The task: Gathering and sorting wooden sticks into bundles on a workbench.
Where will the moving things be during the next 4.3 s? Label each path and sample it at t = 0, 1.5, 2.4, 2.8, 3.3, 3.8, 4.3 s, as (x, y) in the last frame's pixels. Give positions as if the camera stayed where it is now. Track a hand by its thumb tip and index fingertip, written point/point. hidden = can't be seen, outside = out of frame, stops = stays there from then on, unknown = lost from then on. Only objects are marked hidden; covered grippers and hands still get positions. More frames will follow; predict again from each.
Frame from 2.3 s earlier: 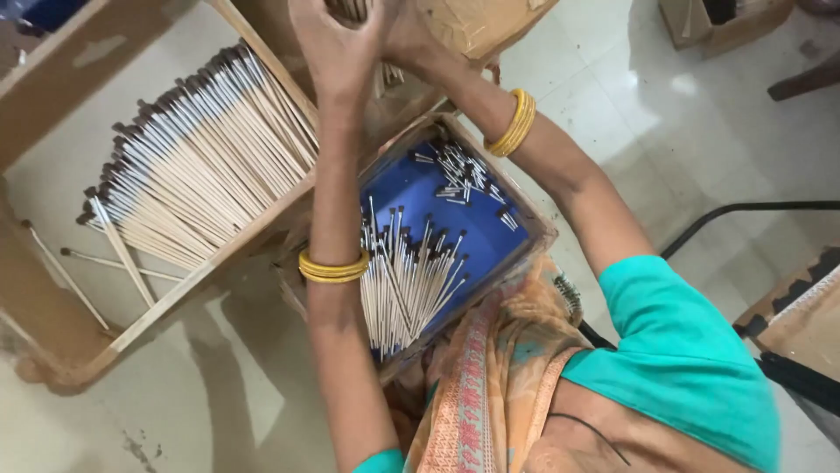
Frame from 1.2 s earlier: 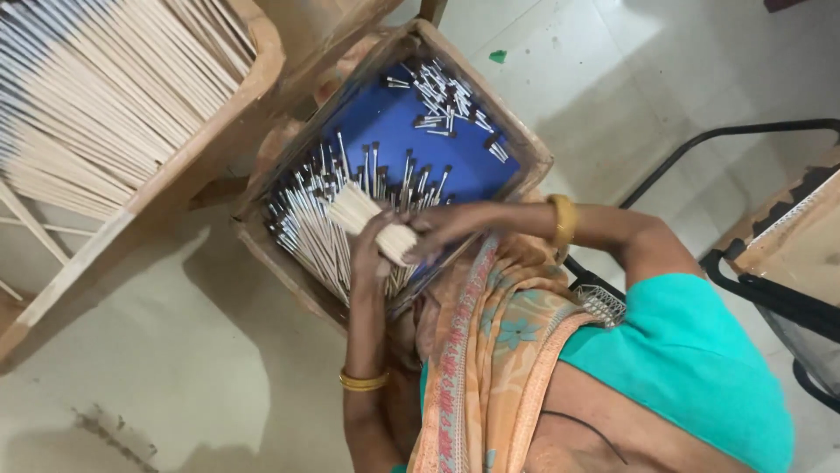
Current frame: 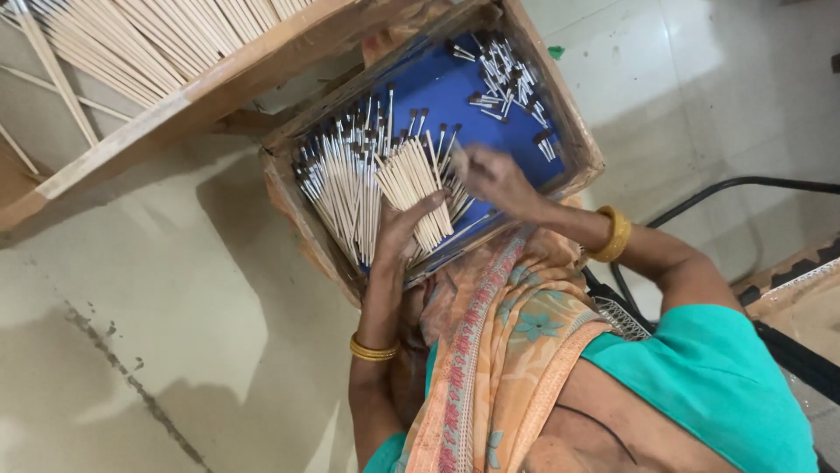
bundle of wooden sticks: (415, 193) (424, 202) (420, 207) (432, 210) stops
left hand: (439, 199)/(431, 178) (441, 199)/(435, 178) (439, 208)/(425, 190) (454, 213)/(443, 194) stops
right hand: (459, 178)/(448, 170) (465, 170)/(465, 163) (459, 209)/(445, 211) (457, 191)/(454, 193) (461, 183)/(458, 183) (472, 170)/(469, 172) (460, 187)/(454, 184)

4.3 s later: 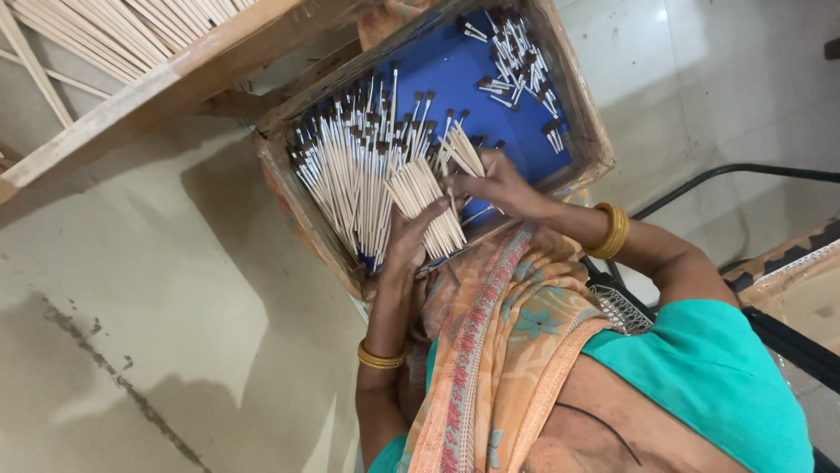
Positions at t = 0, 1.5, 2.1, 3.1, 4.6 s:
right hand: (456, 180)/(450, 177) (465, 192)/(466, 174) (517, 236)/(490, 221) (482, 201)/(458, 198) (478, 225)/(452, 209)

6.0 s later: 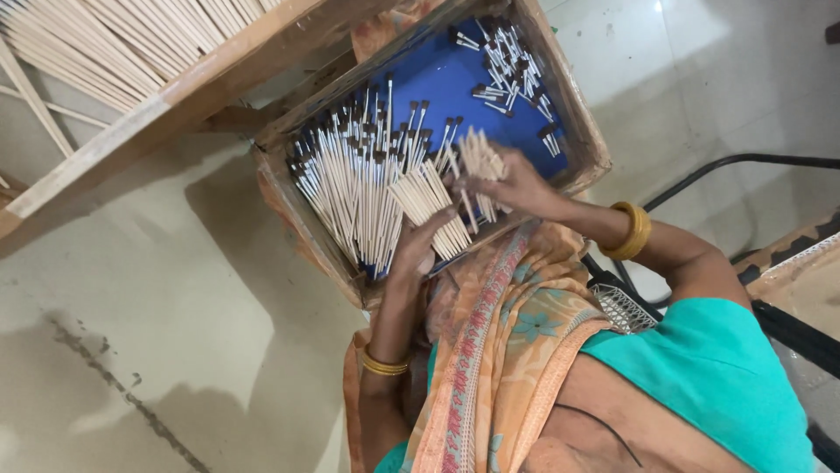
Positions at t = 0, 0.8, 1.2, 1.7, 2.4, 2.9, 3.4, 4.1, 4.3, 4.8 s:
bundle of wooden sticks: (440, 204) (455, 215) (426, 210) (431, 212) (427, 206) (414, 207) (412, 207) (447, 189) stops
left hand: (455, 211)/(451, 182) (447, 216)/(447, 193) (447, 211)/(452, 185) (450, 210)/(455, 190) (445, 205)/(445, 180) (435, 204)/(432, 180) (431, 201)/(427, 175) (451, 204)/(440, 182) (448, 210)/(453, 200) (444, 212)/(454, 184)
right hand: (466, 182)/(466, 172) (472, 216)/(459, 216) (499, 110)/(500, 95) (513, 91)/(508, 74) (541, 163)/(525, 157) (544, 170)/(537, 161) (539, 163)/(532, 155) (451, 189)/(448, 156) (472, 182)/(469, 170) (468, 183)/(458, 171)

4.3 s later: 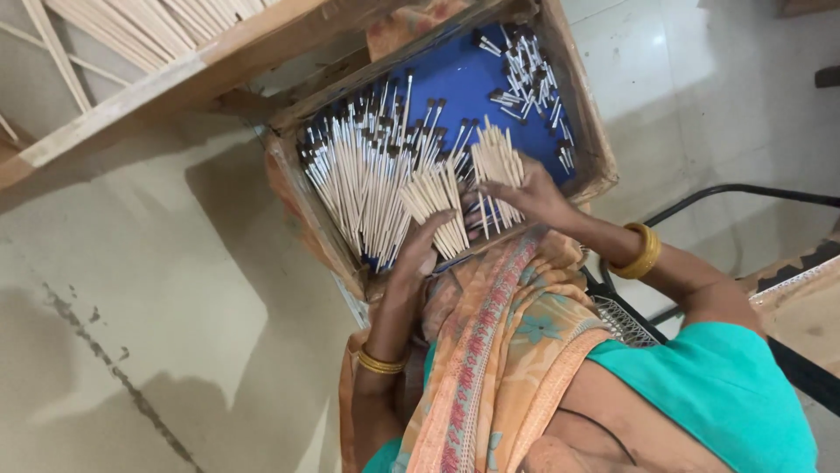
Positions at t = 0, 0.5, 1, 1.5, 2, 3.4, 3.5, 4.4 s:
bundle of wooden sticks: (462, 194) (462, 194) (460, 210) (464, 213) (466, 200) (467, 216) (479, 212) (481, 216)
left hand: (453, 212)/(458, 204) (451, 213)/(462, 188) (450, 226)/(452, 203) (449, 225)/(452, 189) (453, 217)/(456, 184) (446, 220)/(453, 200) (451, 222)/(457, 187) (451, 218)/(458, 186)
right hand: (480, 187)/(478, 175) (477, 187)/(468, 175) (478, 217)/(464, 198) (489, 223)/(460, 215) (469, 212)/(470, 181) (468, 220)/(449, 204) (472, 213)/(455, 204) (483, 216)/(471, 183)

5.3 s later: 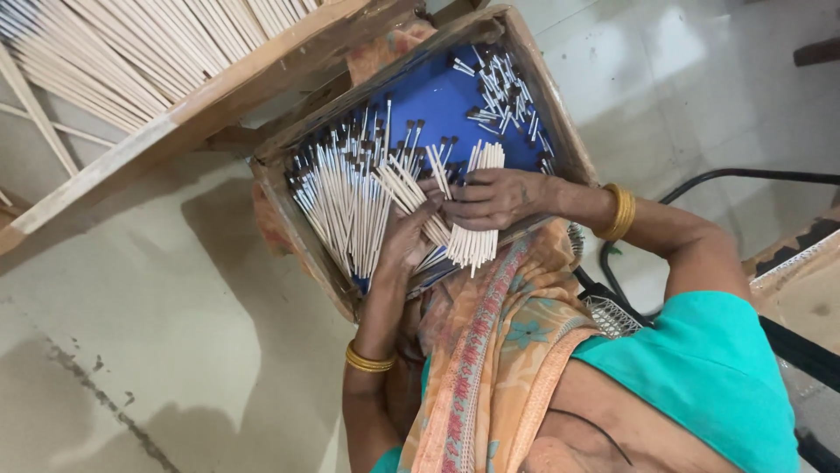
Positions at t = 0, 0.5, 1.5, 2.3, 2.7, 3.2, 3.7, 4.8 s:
bundle of wooden sticks: (478, 208) (496, 181) (452, 187) (443, 194) (442, 248) outside outside outside
left hand: (438, 199)/(443, 181) (448, 219)/(448, 192) (446, 225)/(444, 201) (443, 229)/(442, 195) (425, 211)/(437, 180) (453, 227)/(469, 212) outside outside
right hand: (468, 212)/(451, 213) (478, 202)/(479, 182) (448, 209)/(448, 189) (440, 218)/(440, 194) (442, 247)/(418, 195) outside outside (654, 171)/(670, 139)

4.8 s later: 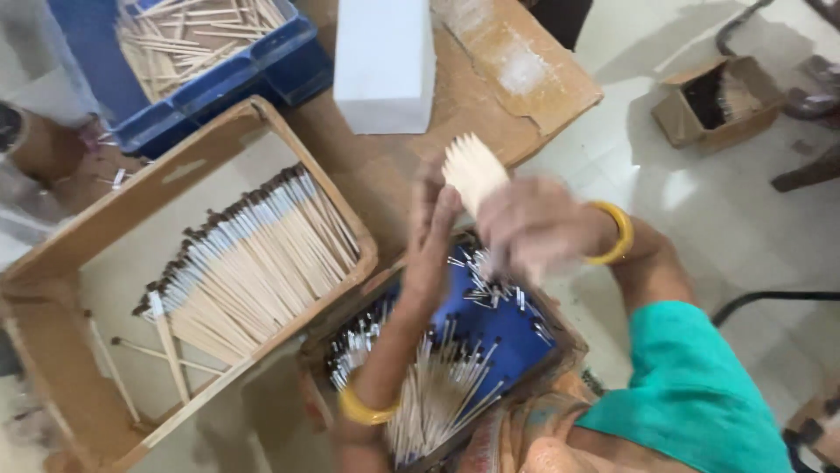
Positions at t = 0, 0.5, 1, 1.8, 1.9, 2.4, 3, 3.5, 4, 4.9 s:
bundle of wooden sticks: (480, 184) (478, 123) (496, 103) (445, 25) (442, 24) (443, 24) (508, 13) (541, 28) (579, 60) (439, 320)
white box cover: (383, 59) (383, 59) (370, 55) (181, 78) (185, 73) (205, 68) (357, 50) (409, 45) (416, 56) hidden
left hand: (446, 186)/(446, 153) (435, 87)/(353, 34) (366, 86)/(310, 61) (203, 226)/(196, 190) (202, 226)/(196, 186) (217, 216)/(217, 178) (357, 131)/(296, 86) (433, 118)/(390, 61) (450, 131)/(399, 71) (453, 320)/(474, 315)
right hand: (507, 278)/(513, 258) (444, 106)/(460, 105) (465, 83)/(477, 88) outside/(420, 12) outside/(419, 5) (405, 3)/outside outside (520, 9)/(529, 6) (579, 26)/(582, 33) (468, 382)/(465, 370)

